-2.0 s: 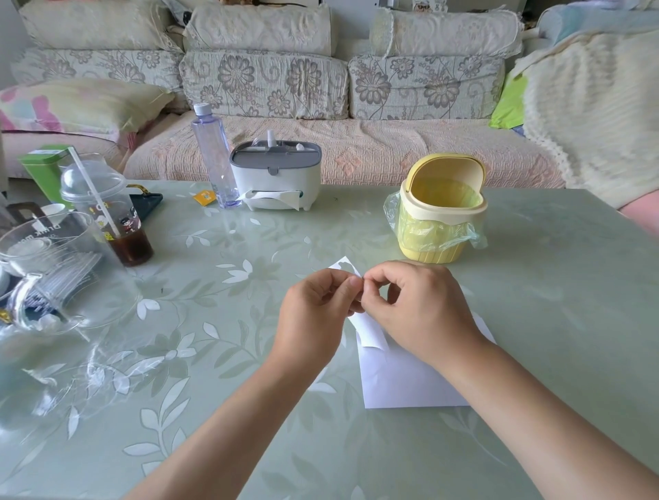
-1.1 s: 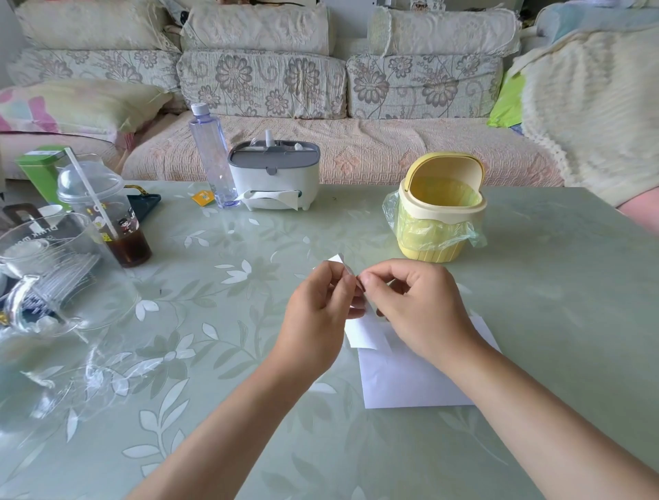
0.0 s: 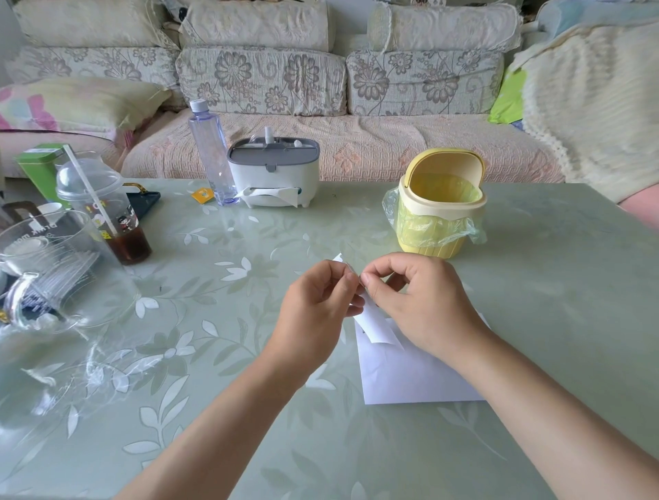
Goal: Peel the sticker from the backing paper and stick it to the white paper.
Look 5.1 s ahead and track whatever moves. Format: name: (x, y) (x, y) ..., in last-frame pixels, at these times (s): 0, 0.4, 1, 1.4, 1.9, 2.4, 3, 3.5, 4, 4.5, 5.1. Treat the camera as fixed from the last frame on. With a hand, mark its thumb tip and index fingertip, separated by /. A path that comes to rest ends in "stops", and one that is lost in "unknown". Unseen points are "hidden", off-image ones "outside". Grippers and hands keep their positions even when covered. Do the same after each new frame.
cartoon sticker sheet: (369, 309) (371, 309) (368, 298) (371, 311) (380, 319) (379, 316) (364, 323) (356, 325) (360, 327) (362, 307) (361, 316)
small purple cartoon sticker: hidden hidden hidden hidden hidden hidden hidden hidden (350, 274) (365, 266) (361, 264)
left hand: (349, 275)/(358, 289) (350, 274)/(360, 291) (353, 274)/(357, 291) (345, 275)/(356, 292) (352, 272)/(355, 290) (366, 287)/(367, 277) (358, 284)/(364, 273) (354, 279)/(360, 268) (340, 288)/(359, 274) (349, 279)/(337, 257) (370, 289)/(362, 290)
right hand: (366, 276)/(363, 286) (368, 274)/(364, 287) (365, 271)/(363, 280) (361, 268)/(356, 278) (356, 285)/(356, 274) (368, 268)/(367, 272) (362, 274)/(361, 267) (365, 268)/(366, 273) (375, 266)/(366, 232) (378, 276)/(379, 241) (368, 271)/(364, 260)

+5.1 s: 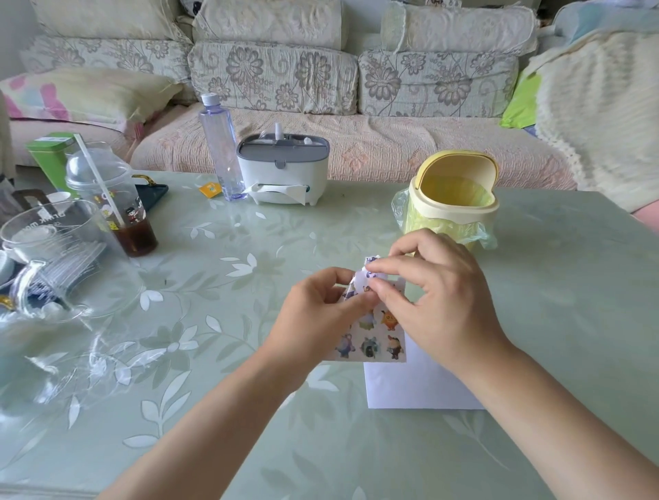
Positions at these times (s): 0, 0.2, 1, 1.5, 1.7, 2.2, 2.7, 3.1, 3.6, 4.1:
cartoon sticker sheet: (369, 318) (374, 317) (373, 323) (369, 323) (372, 325) (371, 322) (357, 330) (346, 333) (328, 340) (338, 316)
small purple cartoon sticker: (371, 265) (372, 261) (369, 271) (369, 274) (369, 274) (372, 269) (364, 281) (365, 284) (352, 278) (353, 270)
left hand: (379, 290)/(371, 291) (364, 281)/(379, 290) (367, 286)/(380, 290) (361, 287)/(373, 290) (365, 289)/(378, 290) (363, 284)/(373, 281) (347, 292)/(368, 298) (335, 293)/(350, 296) (354, 279)/(347, 260) (348, 283)/(342, 283)
right hand: (377, 272)/(373, 261) (375, 267)/(374, 263) (382, 277)/(379, 285) (377, 278)/(375, 285) (380, 278)/(383, 287) (375, 277)/(374, 270) (370, 276)/(375, 278) (371, 278)/(373, 289) (356, 279)/(357, 282) (361, 281)/(358, 278)

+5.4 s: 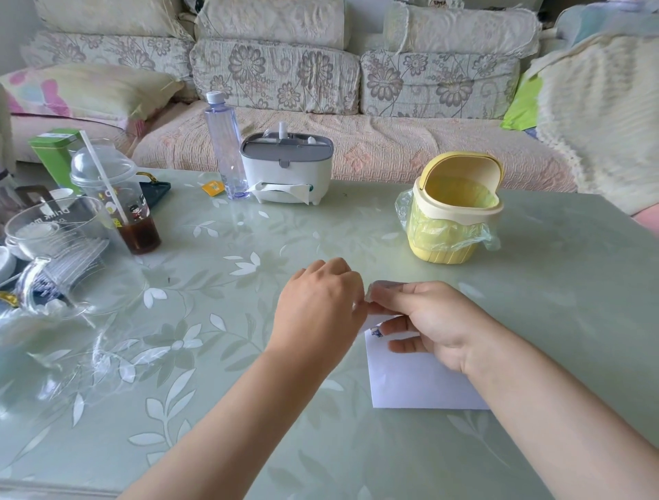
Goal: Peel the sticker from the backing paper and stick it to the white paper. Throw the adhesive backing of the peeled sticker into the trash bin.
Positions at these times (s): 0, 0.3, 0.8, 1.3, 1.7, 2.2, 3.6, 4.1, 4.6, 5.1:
cartoon sticker sheet: hidden hidden (321, 265) (302, 287) stops
small purple cartoon sticker: hidden (378, 283) (386, 275) (382, 294) (393, 296) (391, 296) (394, 298) (388, 299) stops
left hand: (359, 305)/(353, 308) (349, 305)/(351, 301) (303, 274)/(311, 271) (374, 278)/(384, 284) (385, 291)/(387, 290) (385, 296)/(391, 305) (388, 295)/(391, 307) (379, 296)/(383, 308) (382, 301)/(385, 314) (382, 300)/(385, 314)
right hand: (368, 289)/(362, 298) (372, 288)/(366, 295) (390, 283)/(379, 278) (386, 290)/(390, 271) (401, 289)/(396, 297) (396, 293)/(394, 294) (398, 292)/(399, 302) (396, 292)/(392, 305) (399, 302)/(405, 322) (397, 294)/(394, 308)

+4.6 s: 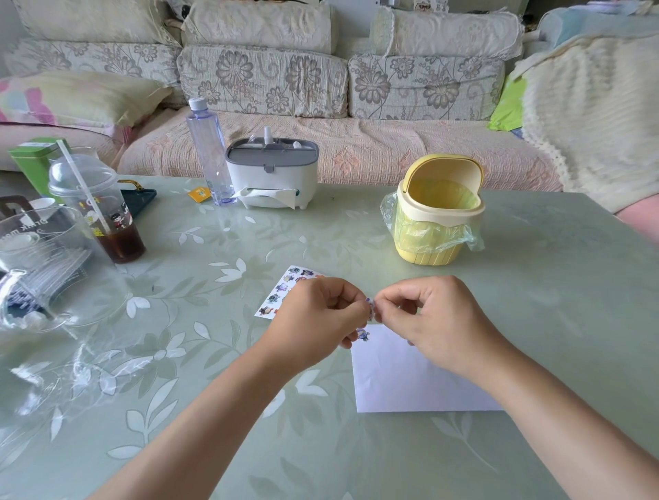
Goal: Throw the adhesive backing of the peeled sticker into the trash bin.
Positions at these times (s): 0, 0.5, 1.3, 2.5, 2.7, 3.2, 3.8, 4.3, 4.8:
small purple cartoon sticker: (371, 308) (369, 306) (369, 300) (376, 290) (376, 293) (374, 296) (394, 287) (383, 245) (377, 247)
tiny sticker backing scrap: hidden hidden hidden (384, 299) (380, 299) (388, 293) (399, 286) (451, 199) hidden
left hand: (363, 306)/(365, 319) (362, 305)/(365, 319) (360, 298)/(366, 313) (365, 293)/(368, 300) (365, 292)/(374, 300) (366, 295)/(372, 307) (391, 288)/(392, 301) (374, 247)/(379, 254) (364, 250)/(371, 255)
right hand: (379, 306)/(385, 326) (377, 298)/(374, 312) (377, 291)/(367, 302) (387, 281)/(380, 294) (382, 288)/(378, 298) (385, 295)/(382, 305) (401, 283)/(396, 293) (456, 195)/(451, 199) (427, 208)/(422, 213)

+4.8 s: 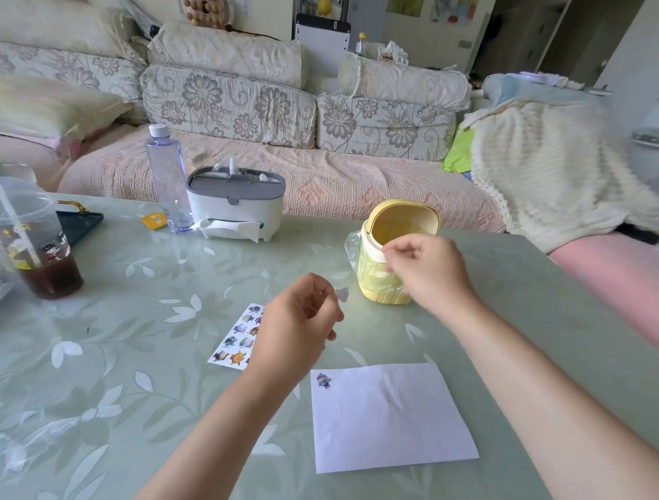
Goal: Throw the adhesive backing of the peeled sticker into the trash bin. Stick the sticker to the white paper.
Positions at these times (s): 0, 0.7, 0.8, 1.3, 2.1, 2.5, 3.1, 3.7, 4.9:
small purple cartoon sticker: (341, 295) (335, 351) (338, 349) (346, 351) (352, 361) (341, 378) (339, 381) (341, 378) hidden
left hand: (328, 298)/(334, 304) (324, 359)/(320, 361) (324, 372)/(319, 351) (336, 364)/(344, 378) (311, 368)/(315, 355) (331, 402)/(325, 362) (330, 402)/(336, 377) (325, 389)/(343, 364) (338, 411)/(346, 393)
right hand: (389, 254)/(384, 259) (334, 352)/(338, 368) (341, 347)/(342, 364) (353, 347)/(352, 366) (357, 353)/(363, 368) (339, 369)/(350, 381) (337, 372)/(352, 353) (358, 406)/(345, 390) (361, 411)/(343, 379)

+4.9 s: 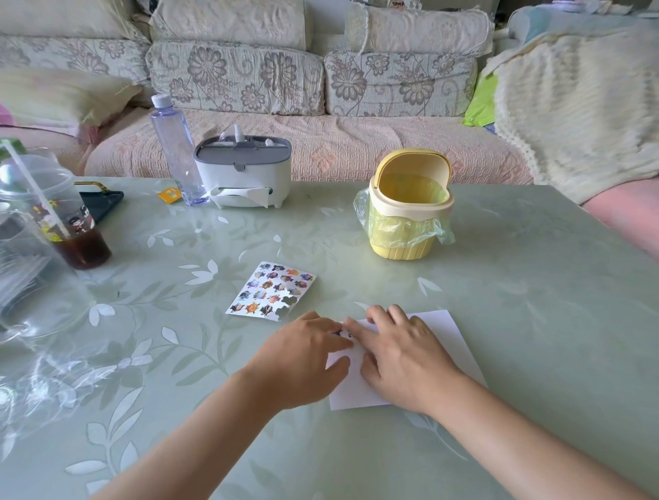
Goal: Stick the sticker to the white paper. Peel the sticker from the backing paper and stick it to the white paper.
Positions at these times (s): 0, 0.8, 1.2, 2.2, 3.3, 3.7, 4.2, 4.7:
cartoon sticker sheet: (271, 291) (271, 291) (271, 291) (291, 329) (319, 314) (319, 307) (307, 297) (312, 303)
left hand: (347, 354)/(357, 341) (354, 362)/(360, 343) (315, 333)/(330, 315) (275, 288)/(287, 251) (304, 284)/(315, 287) (311, 286)/(316, 292) (303, 280)/(308, 291) (305, 274)/(301, 280)
right hand: (371, 356)/(354, 329) (368, 360)/(350, 331) (356, 328)/(349, 305) (301, 286)/(293, 263) (310, 275)/(311, 272) (323, 271)/(318, 280) (318, 271)/(315, 273) (317, 274)/(320, 284)

